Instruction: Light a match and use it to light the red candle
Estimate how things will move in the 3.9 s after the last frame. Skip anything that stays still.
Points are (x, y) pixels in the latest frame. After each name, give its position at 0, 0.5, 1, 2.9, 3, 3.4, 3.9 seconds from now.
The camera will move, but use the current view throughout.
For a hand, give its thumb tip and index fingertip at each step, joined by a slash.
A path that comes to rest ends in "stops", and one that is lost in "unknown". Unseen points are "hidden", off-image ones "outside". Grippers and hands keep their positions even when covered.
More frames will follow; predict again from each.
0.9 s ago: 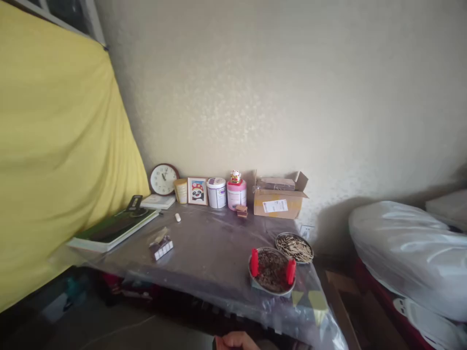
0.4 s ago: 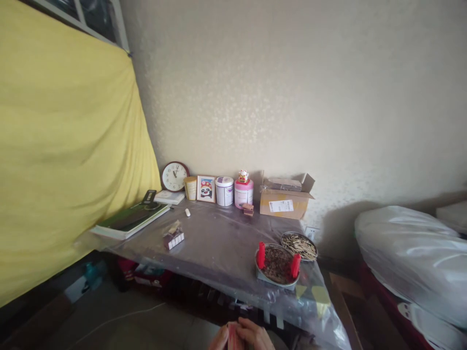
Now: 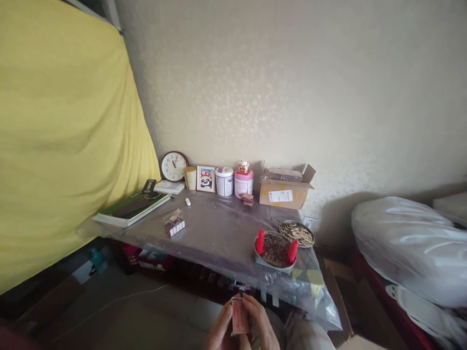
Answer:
small reddish-brown matchbox: (239, 317) (239, 320) (238, 336) hidden hidden (237, 334) (239, 324)
left hand: (233, 305)/(236, 296) (232, 309)/(241, 302) (235, 317)/(244, 310) unknown
right hand: (245, 324)/(243, 303) (247, 335)/(248, 299) (250, 316)/(243, 323) (257, 328)/(250, 335) (260, 328)/(252, 334) (263, 319)/(250, 327) (254, 307)/(254, 312)

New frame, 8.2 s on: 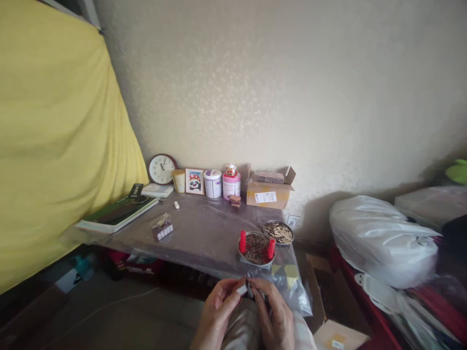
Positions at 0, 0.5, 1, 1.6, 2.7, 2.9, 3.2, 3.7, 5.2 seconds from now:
small reddish-brown matchbox: (241, 288) (240, 288) (238, 285) (233, 285) (224, 286) stops
wooden matchstick: (249, 282) (248, 283) (259, 285) (281, 260) (282, 246) (281, 246) (278, 244) stops
left hand: (239, 290)/(241, 283) (238, 287)/(240, 283) (239, 284)/(239, 282) (231, 286)/(232, 283) (221, 285)/(224, 282) stops
right hand: (255, 294)/(250, 286) (256, 296)/(252, 290) (263, 297)/(255, 289) (288, 265)/(286, 267) (290, 249)/(289, 251) (287, 249)/(288, 250) (284, 248)/(285, 250) (283, 246)/(282, 249) (286, 246)/(286, 249)

